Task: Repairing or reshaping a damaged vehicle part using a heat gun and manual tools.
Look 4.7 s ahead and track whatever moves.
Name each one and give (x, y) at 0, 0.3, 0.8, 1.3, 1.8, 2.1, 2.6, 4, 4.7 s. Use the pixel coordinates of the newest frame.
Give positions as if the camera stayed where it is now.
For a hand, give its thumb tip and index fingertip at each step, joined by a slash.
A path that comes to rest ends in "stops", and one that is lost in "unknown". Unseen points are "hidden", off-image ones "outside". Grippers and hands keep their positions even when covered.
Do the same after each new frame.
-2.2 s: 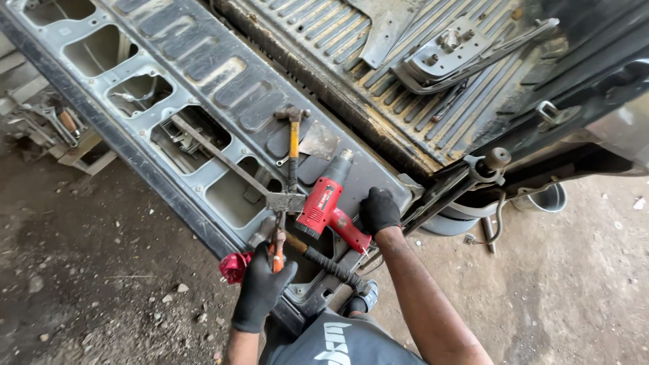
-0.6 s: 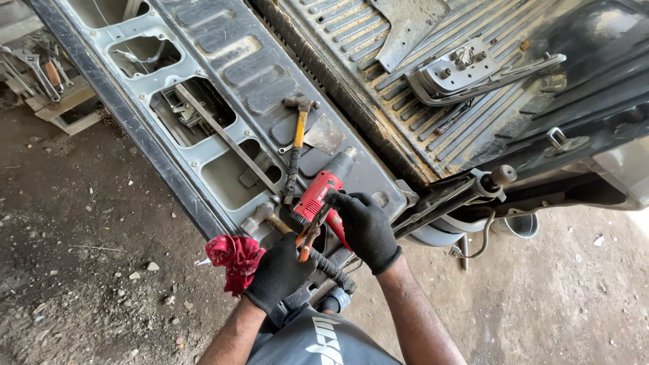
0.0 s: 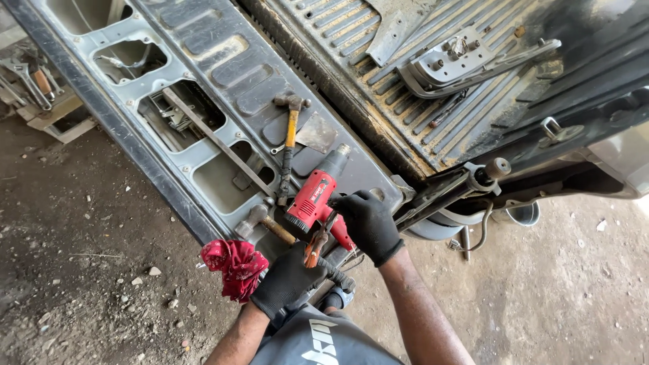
orange-handled pliers: (318, 241) (325, 240) (321, 240) (320, 243) (281, 231) (248, 222) (279, 231) (260, 217) (296, 216)
small metal latch part: (338, 206) (349, 203) (346, 203) (344, 207) (296, 189) (260, 177) (295, 189) (272, 175) (315, 183)
red heat gun: (315, 195) (315, 195) (315, 195) (315, 195) (315, 195) (315, 195) (315, 195) (333, 189) (403, 251)
left hand: (323, 270)/(312, 254) (330, 271)/(315, 257) (327, 268)/(312, 253) (322, 271)/(309, 258) (291, 256)/(277, 245) (263, 247)/(253, 239) (290, 258)/(278, 243) (273, 241)/(268, 227) (303, 244)/(288, 228)
right hand: (344, 213)/(332, 204) (371, 209)/(365, 196) (359, 216)/(354, 207) (358, 215)/(355, 204) (343, 240)/(350, 214) (346, 210)/(351, 199) (351, 199)/(353, 198) (340, 226)/(350, 196) (394, 285)/(391, 276)

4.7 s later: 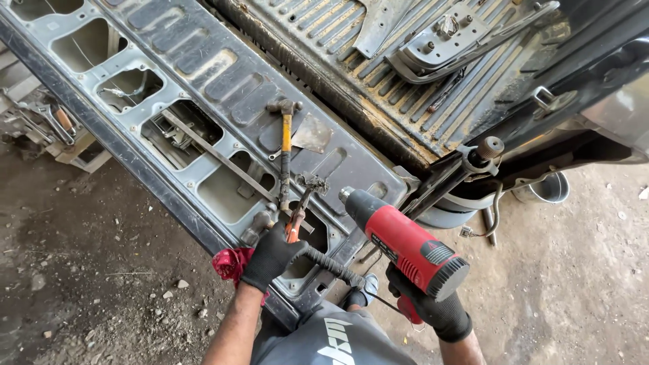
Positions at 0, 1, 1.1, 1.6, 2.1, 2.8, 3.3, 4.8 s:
small metal latch part: (312, 184) (316, 188) (317, 188) (316, 188) (323, 192) stops

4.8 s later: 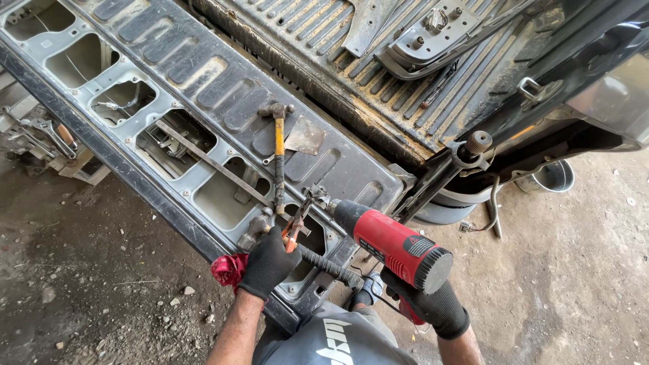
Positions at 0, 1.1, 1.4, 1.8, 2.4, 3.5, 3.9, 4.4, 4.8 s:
orange-handled pliers: (296, 225) (263, 229) (263, 231) (267, 234) (271, 236) (298, 244) stops
small metal latch part: (316, 196) (276, 191) (277, 191) (280, 194) (284, 200) (318, 215) (323, 219) (317, 212) (314, 208)
red heat gun: (390, 243) (334, 159) (323, 164) stops
left hand: (297, 249)/(282, 240) (273, 255)/(256, 240) (272, 254)/(256, 240) (276, 260)/(260, 247) (281, 263)/(264, 243) (294, 271)/(282, 250) (300, 276)/(284, 259) (299, 275)/(280, 257) (295, 273)/(279, 257)
right hand: (389, 280)/(388, 271) (343, 178)/(354, 154) (339, 192)/(339, 170) (335, 213)/(334, 215) (306, 205)/(306, 197) (300, 198)/(310, 188) (314, 214)/(317, 209) (316, 216)/(316, 201) (308, 216)/(309, 214)

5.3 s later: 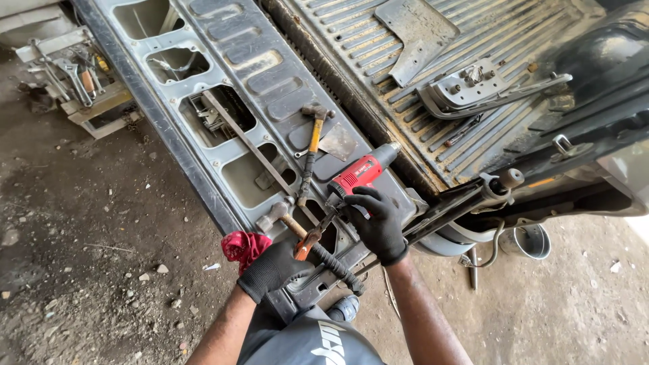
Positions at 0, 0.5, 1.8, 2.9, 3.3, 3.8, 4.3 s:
small metal latch part: (340, 206) (345, 210) (344, 206) (350, 208) (346, 203) (340, 204) (328, 199)
left hand: (312, 269)/(301, 254) (313, 271)/(299, 256) (316, 269)/(309, 245) (318, 269)/(314, 246) (319, 268)/(311, 246) (315, 268)/(308, 246) (312, 267)/(303, 248)
right hand: (348, 211)/(347, 199) (355, 216)/(350, 208) (360, 219)/(358, 213) (368, 214)/(369, 201) (360, 217)/(360, 204) (351, 214)/(352, 209) (341, 209)/(339, 200)

